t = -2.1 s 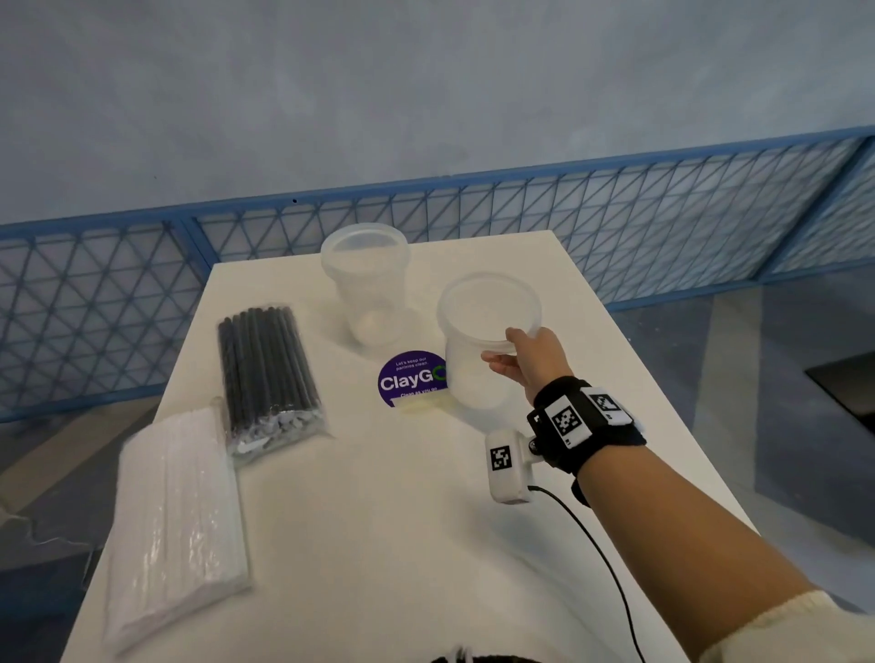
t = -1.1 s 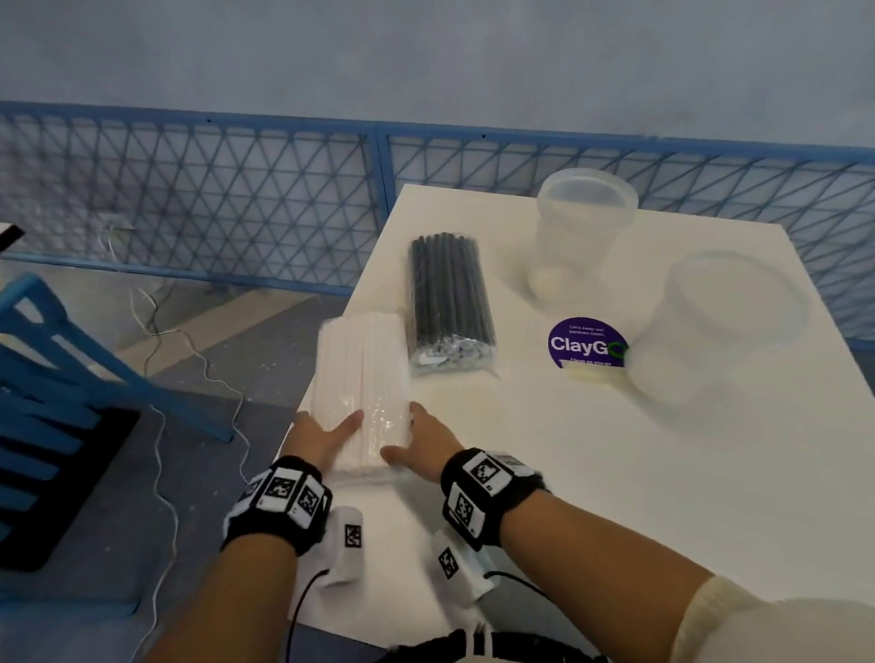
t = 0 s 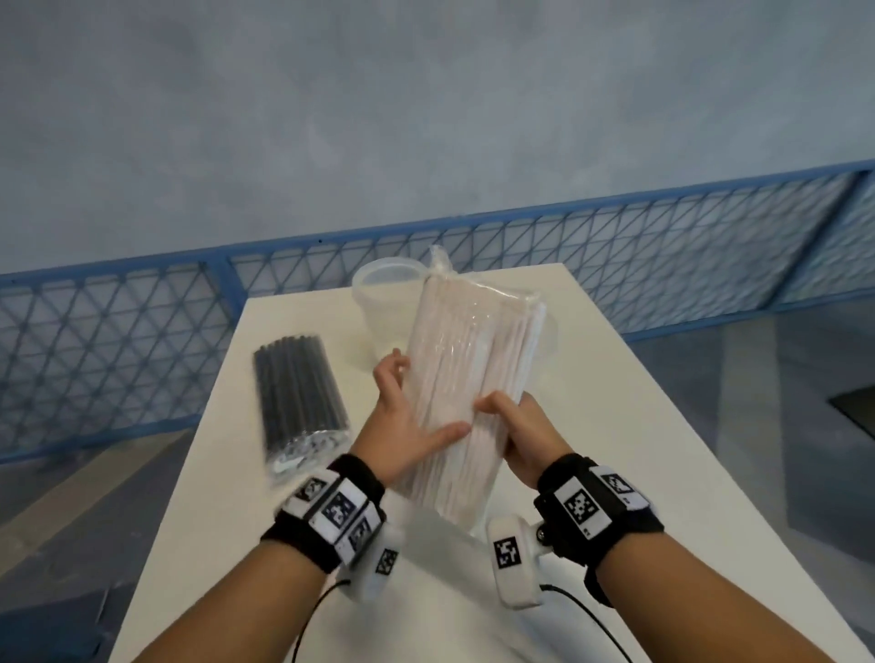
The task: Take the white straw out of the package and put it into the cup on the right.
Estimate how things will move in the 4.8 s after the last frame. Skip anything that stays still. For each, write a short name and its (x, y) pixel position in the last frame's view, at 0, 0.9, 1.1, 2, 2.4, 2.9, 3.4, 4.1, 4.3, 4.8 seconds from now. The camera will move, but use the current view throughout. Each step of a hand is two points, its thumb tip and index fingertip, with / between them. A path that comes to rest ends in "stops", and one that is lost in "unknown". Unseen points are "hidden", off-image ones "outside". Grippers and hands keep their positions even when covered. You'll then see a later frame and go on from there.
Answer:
clear package of white straws: (465, 390) (467, 430) (465, 432) (452, 437) (451, 440) (453, 441) (465, 436) (451, 424) stops
left hand: (469, 422)/(410, 354) (482, 427)/(449, 385) (479, 429)/(447, 386) (459, 415)/(427, 382) (460, 415)/(432, 386) (465, 418)/(438, 385) (477, 427)/(446, 381) (467, 410)/(437, 367) (470, 413)/(442, 370) (468, 426)/(439, 381)
right hand: (475, 408)/(458, 388) (510, 365)/(523, 358) (509, 369)/(513, 372) (476, 377)/(471, 387) (472, 366)/(464, 379) (462, 390)/(471, 343) (469, 296)/(488, 291) (465, 340)/(450, 326) (463, 339)/(453, 302) (454, 390)/(440, 352)

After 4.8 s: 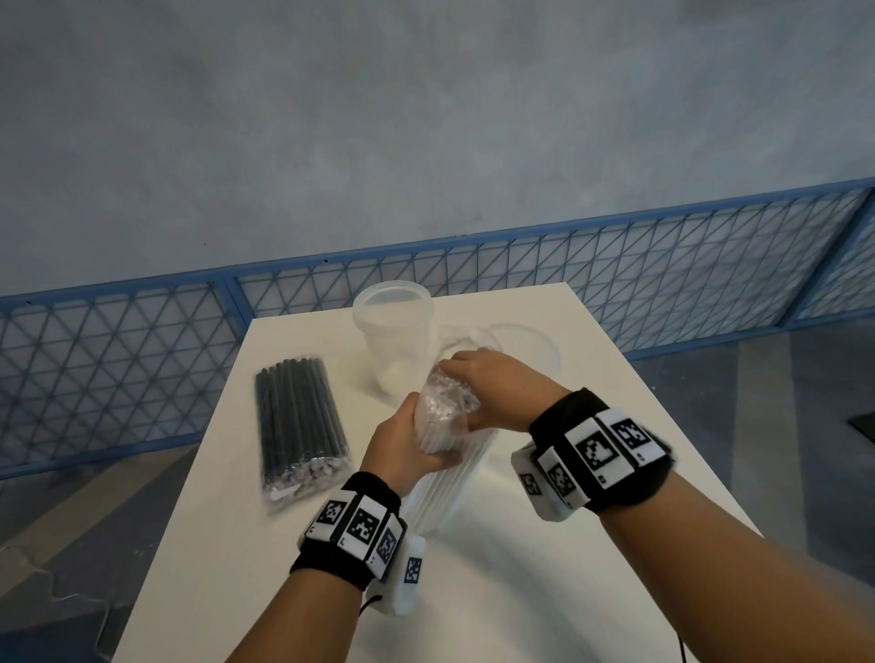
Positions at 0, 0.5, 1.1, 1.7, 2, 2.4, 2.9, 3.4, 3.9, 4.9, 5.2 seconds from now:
clear package of white straws: (447, 448) (444, 451) (447, 444) (435, 463) (432, 454) (436, 459) (425, 464) (427, 463) (425, 464) (432, 452) (428, 455)
bunch of white wrapped straws: hidden hidden hidden hidden hidden hidden (426, 388) (431, 359) (439, 335) (461, 340) (452, 343)
left hand: (466, 459)/(438, 410) (465, 470)/(437, 394) (462, 450)/(444, 425) (468, 453)/(439, 403) (460, 435)/(440, 398) (460, 432)/(433, 402) (456, 445)/(431, 407) (458, 437)/(433, 406) (453, 433)/(429, 407) (413, 376)/(409, 362) (409, 363)/(406, 360)
right hand: (451, 423)/(437, 382) (437, 433)/(416, 391) (445, 383)/(428, 356) (405, 404)/(423, 375) (426, 362)/(429, 341) (419, 380)/(447, 356) (403, 382)/(410, 382) (406, 363)/(432, 346) (418, 321)/(435, 305) (430, 349)/(437, 339) (421, 357)/(424, 344)

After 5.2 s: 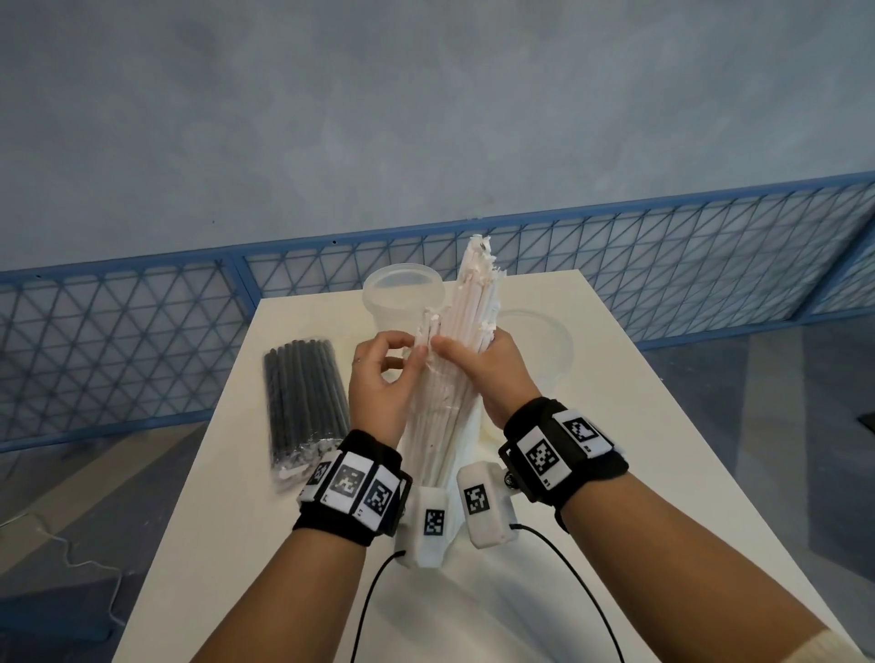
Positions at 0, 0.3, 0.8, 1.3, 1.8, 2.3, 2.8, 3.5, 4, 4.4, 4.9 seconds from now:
clear package of white straws: (439, 440) (441, 440) (440, 441) (443, 449) (441, 452) (444, 448) (432, 456) (434, 456) (427, 453) (427, 442) (438, 432)
bunch of white wrapped straws: (465, 328) (480, 301) (479, 316) (486, 278) (517, 264) (534, 270) (543, 290) (527, 270) (555, 260) (654, 214) (574, 272)
left hand: (421, 347)/(418, 344) (414, 346)/(411, 348) (417, 351)/(409, 353) (479, 401)/(417, 338) (462, 395)/(412, 355) (463, 394)/(417, 354) (446, 389)/(403, 349) (450, 396)/(437, 315) (425, 386)/(377, 314) (418, 380)/(373, 321) (440, 389)/(390, 321)
right hand: (434, 341)/(437, 328) (455, 301)/(460, 289) (440, 331)/(450, 316) (441, 287)/(450, 276) (450, 297)/(458, 290) (459, 299)/(470, 294) (500, 273)/(502, 275) (472, 274)/(476, 265) (529, 244)/(543, 243) (582, 223)/(591, 223) (529, 285)/(550, 273)

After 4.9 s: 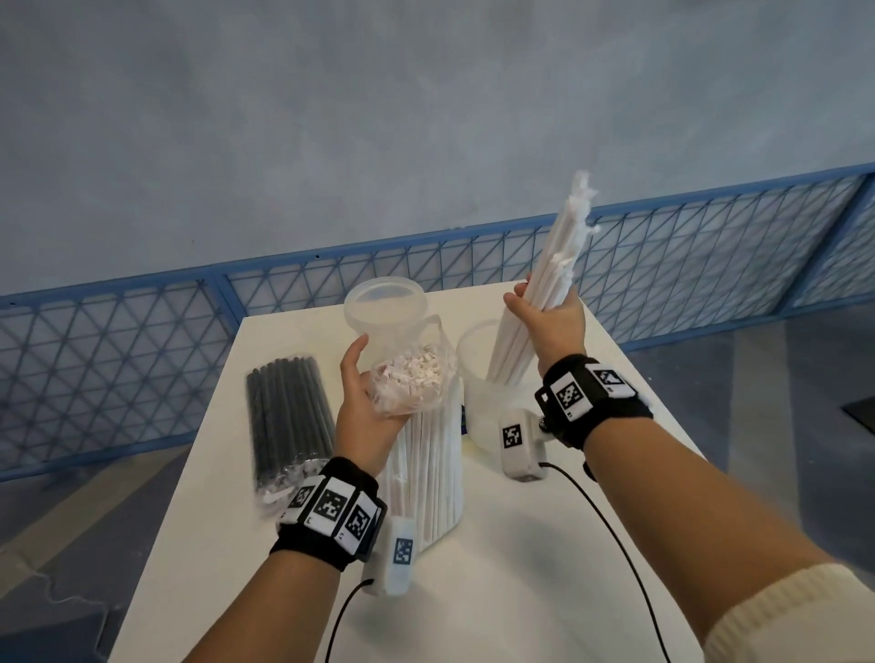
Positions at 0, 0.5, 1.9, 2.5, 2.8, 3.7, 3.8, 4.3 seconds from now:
clear package of white straws: (422, 448) (421, 454) (415, 475) (422, 479) (425, 481) (425, 478) (425, 482) (419, 478)
bunch of white wrapped straws: (545, 284) (512, 359) stops
bunch of white wrapped straws: hidden hidden hidden (443, 410) (450, 394) (448, 394) (450, 394) (490, 332)
left hand: (423, 405)/(369, 338) (425, 412)/(367, 346) (433, 463)/(399, 389) (452, 462)/(407, 387) (451, 448)/(401, 380) (443, 450)/(404, 386) stops
right hand: (508, 295)/(528, 282) (442, 321)/(455, 301) (407, 447)/(413, 383) (415, 433)/(424, 406) (421, 378)/(423, 359) (419, 400)/(426, 372) (420, 397)/(426, 369) (470, 293)/(480, 293)

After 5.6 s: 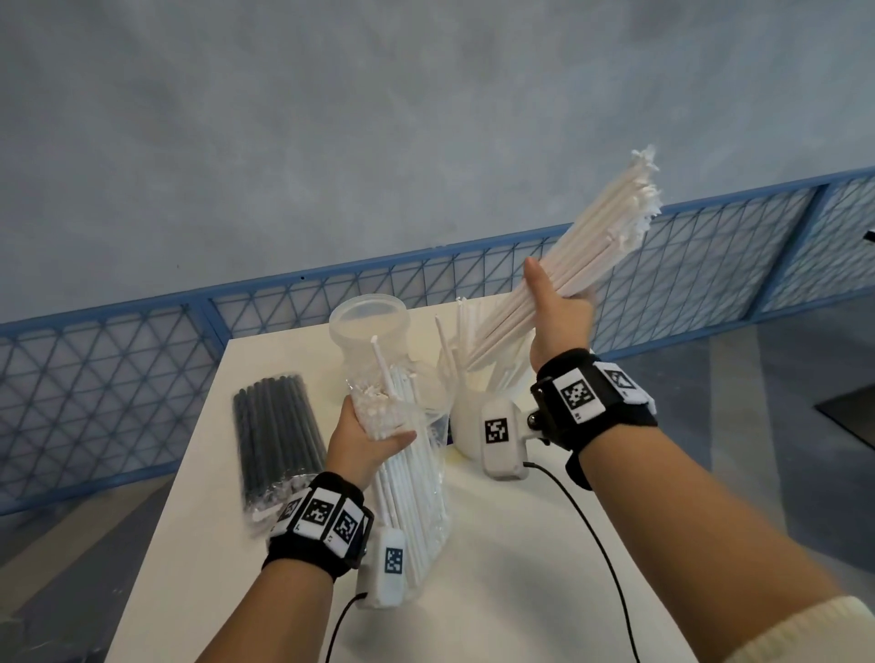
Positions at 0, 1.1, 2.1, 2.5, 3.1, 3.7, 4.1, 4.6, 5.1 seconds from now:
clear package of white straws: (406, 472) (408, 471) (406, 475) (410, 482) (413, 488) (415, 489) (413, 494) stops
bunch of white wrapped straws: (567, 267) (484, 356) hidden hidden hidden hidden hidden hidden hidden
bunch of white wrapped straws: hidden hidden hidden hidden hidden (436, 414) (432, 422) (440, 406) (467, 368)
left hand: (419, 436)/(377, 394) (422, 437)/(382, 391) (424, 445)/(382, 397) (422, 465)/(397, 407) (436, 475)/(403, 405) (441, 469)/(403, 411) (439, 471)/(412, 417) (425, 467)/(407, 424) (424, 466)/(410, 421)
right hand: (530, 260)/(559, 261) (447, 360)/(496, 314) (429, 395)/(422, 396) (416, 435)/(424, 409) (397, 443)/(405, 412) (413, 420)/(413, 396) (404, 426)/(406, 416) (404, 385)/(423, 362) (451, 321)/(455, 321)

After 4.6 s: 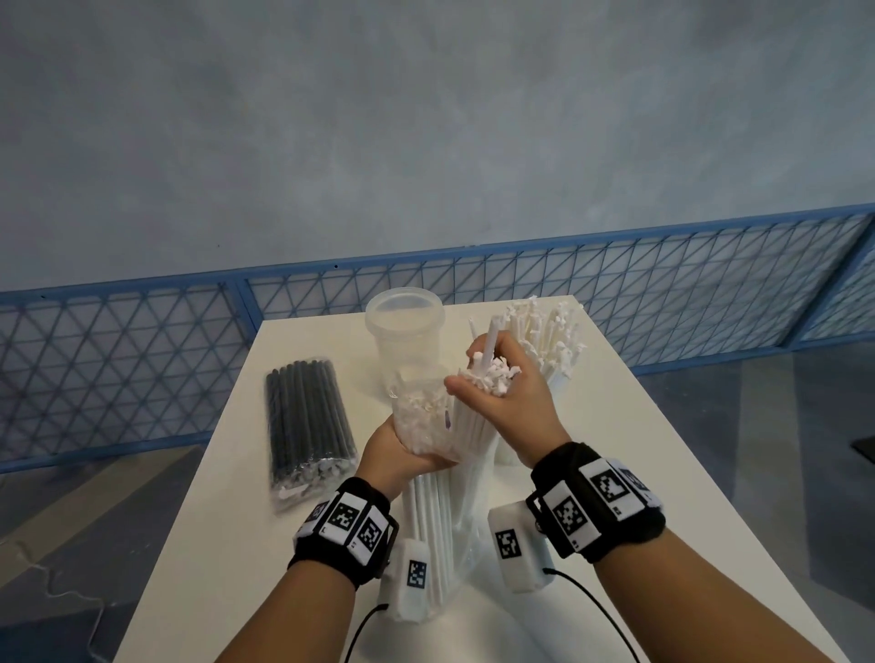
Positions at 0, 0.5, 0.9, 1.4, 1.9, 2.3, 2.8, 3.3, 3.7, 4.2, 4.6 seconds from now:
clear package of white straws: (440, 492) (435, 489) (426, 492) (418, 492) (430, 484) (437, 488) (434, 487) (436, 466) (430, 473) (429, 482) (430, 487)
bunch of white wrapped straws: (481, 403) (512, 368) (520, 353) (585, 320) (532, 337) (518, 356) (525, 350) hidden hidden hidden hidden
left hand: (455, 463)/(440, 419) (456, 462)/(442, 416) (438, 456)/(426, 421) (420, 446)/(405, 421) (436, 441)/(419, 410) (448, 446)/(429, 412) (439, 447)/(427, 414) (446, 440)/(422, 406) (447, 448)/(430, 406) (457, 480)/(432, 399) (462, 488)/(415, 398)
right hand: (447, 380)/(467, 358) (500, 320)/(504, 320) (488, 344)/(498, 332) (565, 292)/(580, 296) (526, 295)/(548, 278) (502, 329)/(516, 308) (519, 350)/(538, 326) (470, 375)/(466, 369) (447, 413)/(463, 393) (421, 456)/(435, 405) (413, 462)/(444, 405)

